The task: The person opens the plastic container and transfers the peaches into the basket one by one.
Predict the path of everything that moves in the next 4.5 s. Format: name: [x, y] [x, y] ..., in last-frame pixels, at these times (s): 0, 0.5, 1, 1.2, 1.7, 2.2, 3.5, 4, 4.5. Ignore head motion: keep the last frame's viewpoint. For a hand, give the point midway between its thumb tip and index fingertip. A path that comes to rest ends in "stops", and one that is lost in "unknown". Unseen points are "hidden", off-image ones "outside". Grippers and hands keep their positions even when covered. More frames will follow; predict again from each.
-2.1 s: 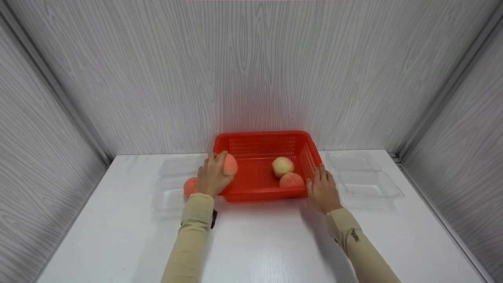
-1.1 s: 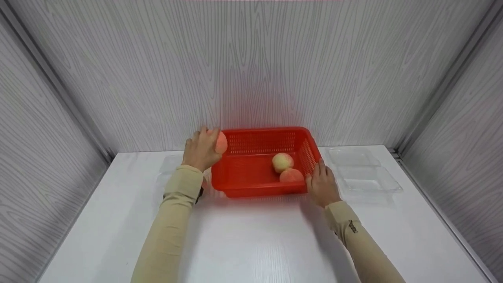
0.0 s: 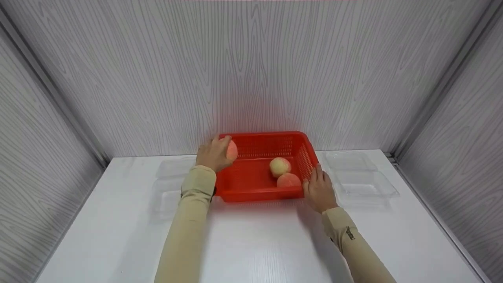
pink peach: [226, 151] [231, 156] [230, 158] [230, 159] [228, 165] [229, 172] [234, 181] stops
left hand: [228, 144] [232, 149] [232, 150] [231, 152] [229, 157] [230, 163] [232, 173] stops

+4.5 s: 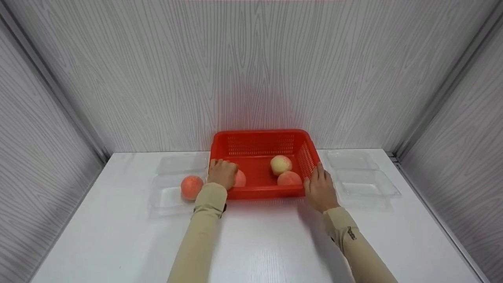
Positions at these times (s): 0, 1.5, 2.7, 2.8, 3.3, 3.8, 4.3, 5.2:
left hand: [232, 168] [211, 163] [200, 166] [200, 166] [199, 171] [197, 173] [196, 172] [195, 180]

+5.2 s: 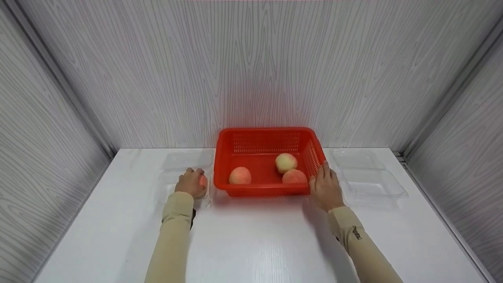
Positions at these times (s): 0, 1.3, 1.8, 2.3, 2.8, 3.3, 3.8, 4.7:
pink-orange peach: [197, 184] [177, 187] [176, 187] [176, 187] [175, 186] [178, 181] [182, 178] [183, 173]
left hand: [200, 176] [180, 177] [179, 176] [179, 180] [176, 178] [179, 174] [183, 170] [184, 165]

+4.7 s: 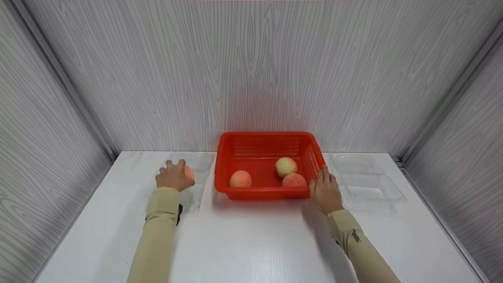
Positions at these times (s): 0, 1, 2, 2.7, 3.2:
pink-orange peach: [184, 176] [190, 171] [200, 165] [207, 163] [212, 160]
left hand: [185, 168] [192, 163] [202, 158] [210, 156] [213, 152]

